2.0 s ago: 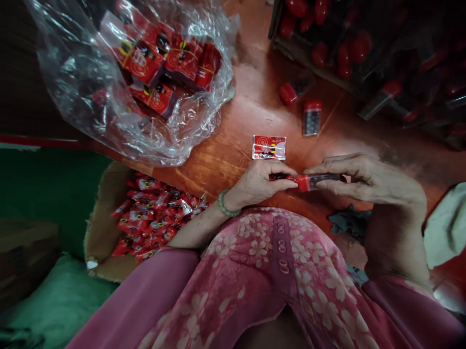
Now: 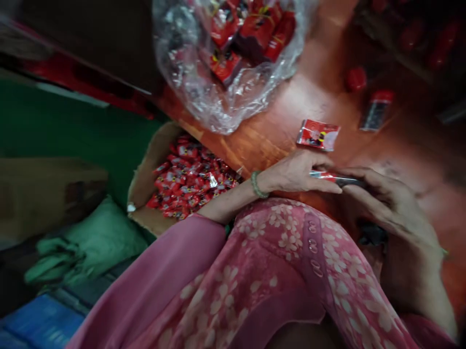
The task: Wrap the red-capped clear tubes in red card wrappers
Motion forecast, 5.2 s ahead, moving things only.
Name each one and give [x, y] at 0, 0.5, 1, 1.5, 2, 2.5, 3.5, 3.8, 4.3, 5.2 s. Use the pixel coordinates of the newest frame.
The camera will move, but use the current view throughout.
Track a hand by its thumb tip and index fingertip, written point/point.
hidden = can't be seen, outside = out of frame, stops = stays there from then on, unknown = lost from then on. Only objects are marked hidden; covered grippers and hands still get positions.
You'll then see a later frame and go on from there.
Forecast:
red-capped clear tube: [342, 179] [315, 167] [306, 164] [306, 159] [286, 156] [168, 186] hidden hidden hidden hidden
red card wrapper: [325, 175] [296, 148] [287, 145] [297, 150] [280, 151] [167, 183] hidden hidden hidden hidden
red-capped clear tube: [376, 111] [376, 111] [376, 111] [376, 111] [376, 111] [376, 111] [373, 109] [371, 111] [371, 148] [345, 165]
red card wrapper: [318, 135] [318, 135] [318, 135] [318, 135] [318, 135] [318, 135] [318, 136] [323, 136] [322, 137] [310, 161]
left hand: [337, 192]/[330, 180] [310, 163]/[311, 164] [301, 164]/[304, 161] [300, 156]/[299, 168] [287, 159]/[286, 171] [191, 191]/[189, 176] [321, 146]/[318, 145] [331, 141]/[321, 142] [331, 154]/[322, 149] [321, 170]/[319, 163]
right hand: [340, 188]/[331, 175] [316, 183]/[317, 165] [305, 178]/[308, 166] [307, 173]/[313, 161] [287, 167]/[294, 168] [318, 152]/[317, 138] [362, 120]/[363, 117] [363, 110]/[382, 104] [372, 159]/[368, 142] [348, 169]/[329, 159]

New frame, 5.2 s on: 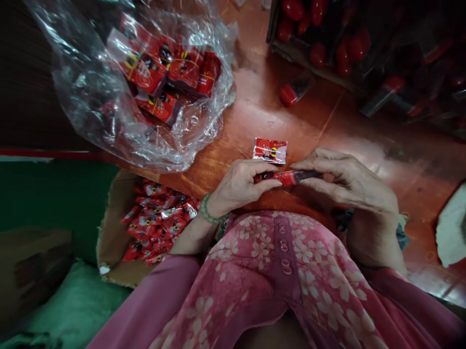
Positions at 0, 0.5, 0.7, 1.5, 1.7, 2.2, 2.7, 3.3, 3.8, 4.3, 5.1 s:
red-capped clear tube: [300, 176] [293, 175] [298, 176] [294, 174] [297, 175] [302, 154] [285, 155] [287, 155] [280, 172] [130, 238] hidden
red card wrapper: [271, 177] [277, 179] [280, 183] [277, 182] [280, 183] [277, 143] [268, 135] [275, 148] [273, 167] [129, 235] hidden
left hand: [283, 184]/[282, 176] [291, 185]/[286, 186] [291, 187]/[287, 189] [292, 190]/[283, 190] [298, 190]/[285, 191] [281, 172]/[281, 169] [282, 154]/[283, 164] [290, 164]/[299, 162] [284, 183]/[290, 189] [151, 237]/[149, 226] [263, 161]/[272, 154]
right hand: [301, 181]/[286, 173] [293, 179]/[281, 173] [293, 183]/[281, 177] [287, 181]/[283, 174] [292, 180]/[286, 173] [306, 159]/[303, 149] [277, 166]/[280, 162] [289, 170]/[288, 159] [283, 194]/[283, 176] [272, 164]/[268, 150] [276, 152]/[271, 152]

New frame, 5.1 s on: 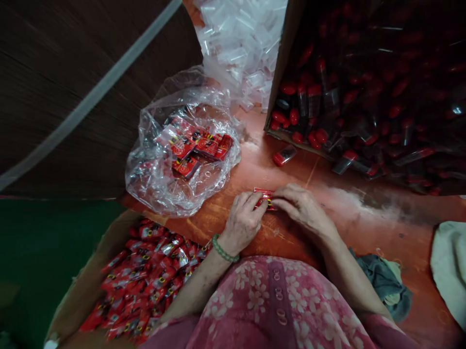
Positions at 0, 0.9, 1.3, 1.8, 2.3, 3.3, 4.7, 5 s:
red-capped clear tube: [284, 155] [300, 188] [285, 198] [303, 210] [292, 220] [291, 217] [264, 241] [268, 241]
red card wrapper: [265, 200] [271, 197] [269, 204] [271, 204] [276, 219] [276, 216] [245, 223] [251, 219]
left hand: [261, 208]/[268, 202] [269, 202]/[265, 205] [265, 202]/[265, 205] [270, 213]/[268, 212] [274, 223]/[274, 221] [285, 222]/[283, 210] [257, 248]/[260, 233] [259, 247]/[268, 231]
right hand: [272, 202]/[268, 201] [300, 188]/[291, 183] [282, 203]/[275, 195] [304, 215]/[294, 206] [290, 225]/[278, 219] [284, 228]/[280, 217] [268, 256]/[263, 237] [274, 254]/[267, 235]

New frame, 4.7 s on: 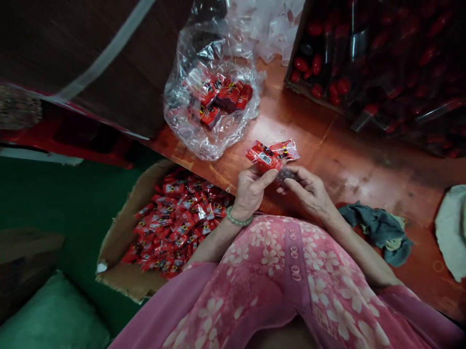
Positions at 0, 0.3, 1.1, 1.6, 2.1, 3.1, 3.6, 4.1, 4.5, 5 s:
red-capped clear tube: [282, 172] [286, 171] [293, 155] [290, 154] [287, 166] [162, 215] hidden hidden hidden hidden
red card wrapper: [264, 157] [271, 151] [282, 139] [283, 142] [280, 156] [161, 212] hidden hidden hidden hidden
red-capped clear tube: [364, 117] [364, 117] [364, 117] [364, 117] [364, 117] [364, 117] [364, 117] [363, 117] [364, 118] [325, 148]
left hand: [278, 169]/[278, 165] [281, 162]/[286, 162] [299, 146]/[296, 155] [288, 145]/[286, 165] [288, 159]/[289, 169] [186, 214]/[191, 206] [290, 164]/[295, 150] [293, 159]/[293, 157] [289, 154]/[285, 161] [291, 153]/[287, 158]
right hand: [286, 181]/[279, 174] [291, 179]/[283, 172] [296, 164]/[295, 151] [290, 164]/[286, 144] [289, 177]/[288, 166] [294, 164]/[289, 152] [290, 162]/[283, 158] [352, 122]/[363, 125] [355, 115]/[365, 115] [321, 152]/[315, 143]

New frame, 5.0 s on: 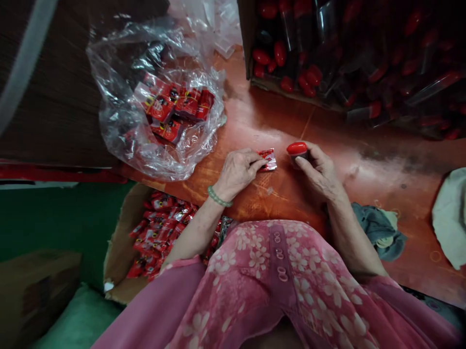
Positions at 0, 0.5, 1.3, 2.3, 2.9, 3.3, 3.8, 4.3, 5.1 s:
red-capped clear tube: [300, 153] [287, 155] [296, 153] [294, 181] [293, 187] [289, 189] [287, 176] [279, 178] [266, 167]
red card wrapper: [264, 160] [262, 159] [263, 159] [273, 188] [268, 188] [273, 189] [275, 179] [260, 168] [251, 153]
left hand: [266, 161]/[264, 165] [266, 163]/[263, 169] [263, 158]/[259, 160] [281, 190]/[274, 188] [280, 193]/[275, 189] [281, 192]/[277, 191] [278, 177]/[272, 186] [274, 179]/[276, 182] [267, 166]/[269, 171]
right hand: [295, 159]/[291, 148] [286, 160]/[279, 151] [292, 162]/[285, 149] [294, 188]/[284, 178] [292, 192]/[283, 188] [287, 191]/[282, 194] [285, 181]/[275, 174] [280, 178]/[274, 168] [269, 174]/[275, 167]

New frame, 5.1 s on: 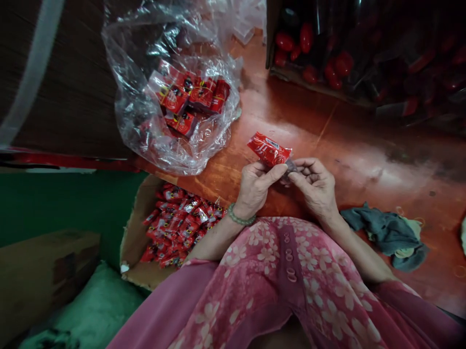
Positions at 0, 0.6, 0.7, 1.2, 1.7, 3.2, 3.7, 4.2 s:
red-capped clear tube: [285, 167] [283, 161] [283, 159] [281, 153] [283, 149] [152, 228] hidden hidden
red card wrapper: [269, 150] [263, 144] [263, 141] [264, 135] [274, 137] [152, 225] hidden hidden
left hand: [287, 166]/[287, 171] [288, 156]/[287, 155] [287, 153]/[288, 151] [279, 145]/[289, 147] [278, 151]/[285, 165] [170, 225]/[162, 223] [276, 177]/[281, 163] [270, 165]/[279, 159]
right hand: [288, 174]/[293, 166] [285, 172]/[286, 164] [286, 166]/[288, 160] [283, 168]/[287, 155] [283, 162]/[290, 153] [274, 171]/[273, 152] [279, 171]/[270, 164] [299, 145]/[290, 135]

